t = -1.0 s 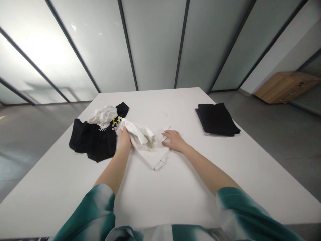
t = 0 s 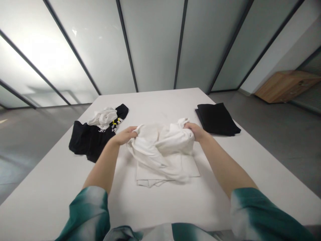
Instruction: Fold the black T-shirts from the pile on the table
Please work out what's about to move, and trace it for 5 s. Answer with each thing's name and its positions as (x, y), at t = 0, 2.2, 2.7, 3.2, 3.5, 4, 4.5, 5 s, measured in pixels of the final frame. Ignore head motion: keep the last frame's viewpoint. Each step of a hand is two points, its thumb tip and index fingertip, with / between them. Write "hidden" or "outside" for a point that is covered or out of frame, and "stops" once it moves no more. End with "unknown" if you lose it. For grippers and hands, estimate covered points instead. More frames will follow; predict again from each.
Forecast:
white T-shirt: (161, 151) hidden hidden hidden (112, 130) (92, 110) (94, 132) (94, 132)

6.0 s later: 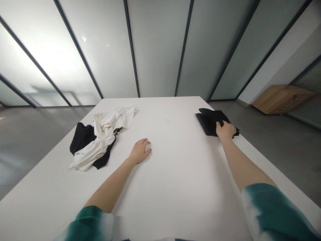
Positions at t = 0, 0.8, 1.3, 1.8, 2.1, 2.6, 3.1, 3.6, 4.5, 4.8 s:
black T-shirt with pink lettering: (217, 118) (159, 141) (159, 141) (168, 134) (165, 139) (157, 139) (155, 137) (149, 135) (159, 143) (162, 143)
black Nike T-shirt: (207, 127) (201, 126) (214, 125) stops
left hand: (149, 150)/(150, 144) (152, 147)/(151, 139) (153, 146)/(152, 139) (148, 145)/(153, 137) (139, 133)/(141, 136) (128, 134)/(124, 129) (135, 135)/(133, 130) (149, 138)/(148, 138) (125, 131)/(118, 126) (139, 143)/(139, 138)
right hand: (217, 122)/(219, 123) (193, 136)/(198, 129) (188, 141)/(189, 130) (188, 125)/(186, 122) (184, 128)/(183, 128) (165, 139)/(167, 132) (173, 133)/(173, 132) (156, 147)/(151, 146) (197, 139)/(195, 140) (192, 132)/(192, 134)

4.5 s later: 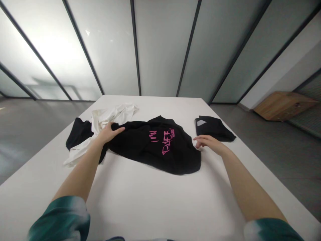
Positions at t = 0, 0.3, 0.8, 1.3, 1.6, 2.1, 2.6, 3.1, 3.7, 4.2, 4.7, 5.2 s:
black T-shirt with pink lettering: (158, 144) (161, 144) (105, 123) (117, 145) stops
black Nike T-shirt: (215, 128) (215, 128) (215, 128) (217, 128) (212, 127) (167, 138) (148, 120) (107, 117) (98, 120) stops
left hand: (123, 129)/(117, 124) (138, 143)/(138, 137) (95, 101)/(81, 87) (149, 142)/(149, 134) (158, 146)/(157, 137) (157, 152)/(164, 139) (136, 110)/(138, 105) (98, 114)/(75, 106) (154, 140)/(151, 132) (158, 144)/(150, 133) unknown
right hand: (196, 141)/(194, 142) (192, 134)/(192, 136) (192, 135)/(192, 137) (199, 133)/(203, 129) (193, 136)/(192, 135) (189, 137)/(187, 139) (193, 134)/(191, 137) (190, 136)/(188, 139) (186, 135)/(185, 138) (173, 144)/(177, 134) (171, 144)/(176, 135) unknown

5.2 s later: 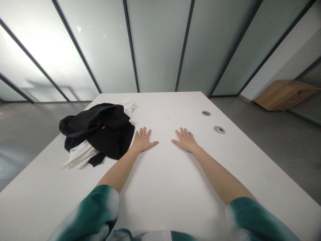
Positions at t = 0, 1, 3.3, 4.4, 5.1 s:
black Nike T-shirt: (95, 120) (95, 120) (114, 109) (170, 124) (168, 124)

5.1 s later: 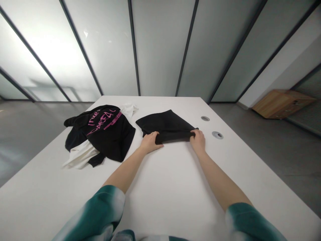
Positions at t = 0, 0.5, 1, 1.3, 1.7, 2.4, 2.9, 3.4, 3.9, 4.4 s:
black Nike T-shirt: (168, 127) (175, 130) (174, 133) (173, 130) (165, 125) (181, 128) (176, 136) (177, 130) (177, 126) (171, 133)
left hand: (161, 144)/(159, 135) (148, 120)/(148, 117) (157, 137)/(156, 135) (151, 125)/(151, 124) (152, 115)/(153, 111) (159, 127)/(158, 129) (173, 126)/(172, 127) (158, 134)/(157, 132) (154, 124)/(150, 115) (149, 142)/(152, 133)
right hand: (192, 136)/(189, 132) (206, 122)/(206, 119) (176, 141)/(177, 136) (187, 135)/(184, 134) (165, 131)/(165, 120) (200, 119)/(200, 120) (173, 129)/(174, 129) (185, 117)/(190, 119) (193, 122)/(203, 119) (190, 139)/(189, 134)

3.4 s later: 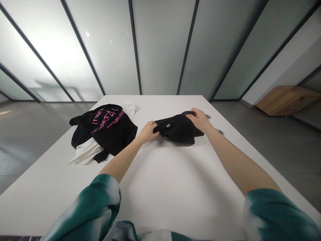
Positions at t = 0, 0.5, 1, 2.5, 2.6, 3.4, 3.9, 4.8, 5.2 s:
black Nike T-shirt: (178, 128) (178, 124) (172, 131) (163, 128) (163, 128) (166, 126) (164, 117) (168, 128) (171, 129)
left hand: (159, 132)/(158, 130) (155, 122)/(151, 113) (150, 139)/(154, 131) (154, 139)/(149, 131) (155, 139)/(150, 130) (151, 140)/(151, 134) (148, 126)/(149, 126) (148, 136)/(148, 134) (153, 150)/(153, 143)
right hand: (185, 115)/(191, 117) (193, 119)/(203, 116) (191, 136)/(190, 132) (173, 140)/(173, 141) (172, 139)/(173, 141) (194, 141)/(192, 139) (181, 129)/(180, 128) (186, 137)/(186, 133) (191, 136)/(192, 131)

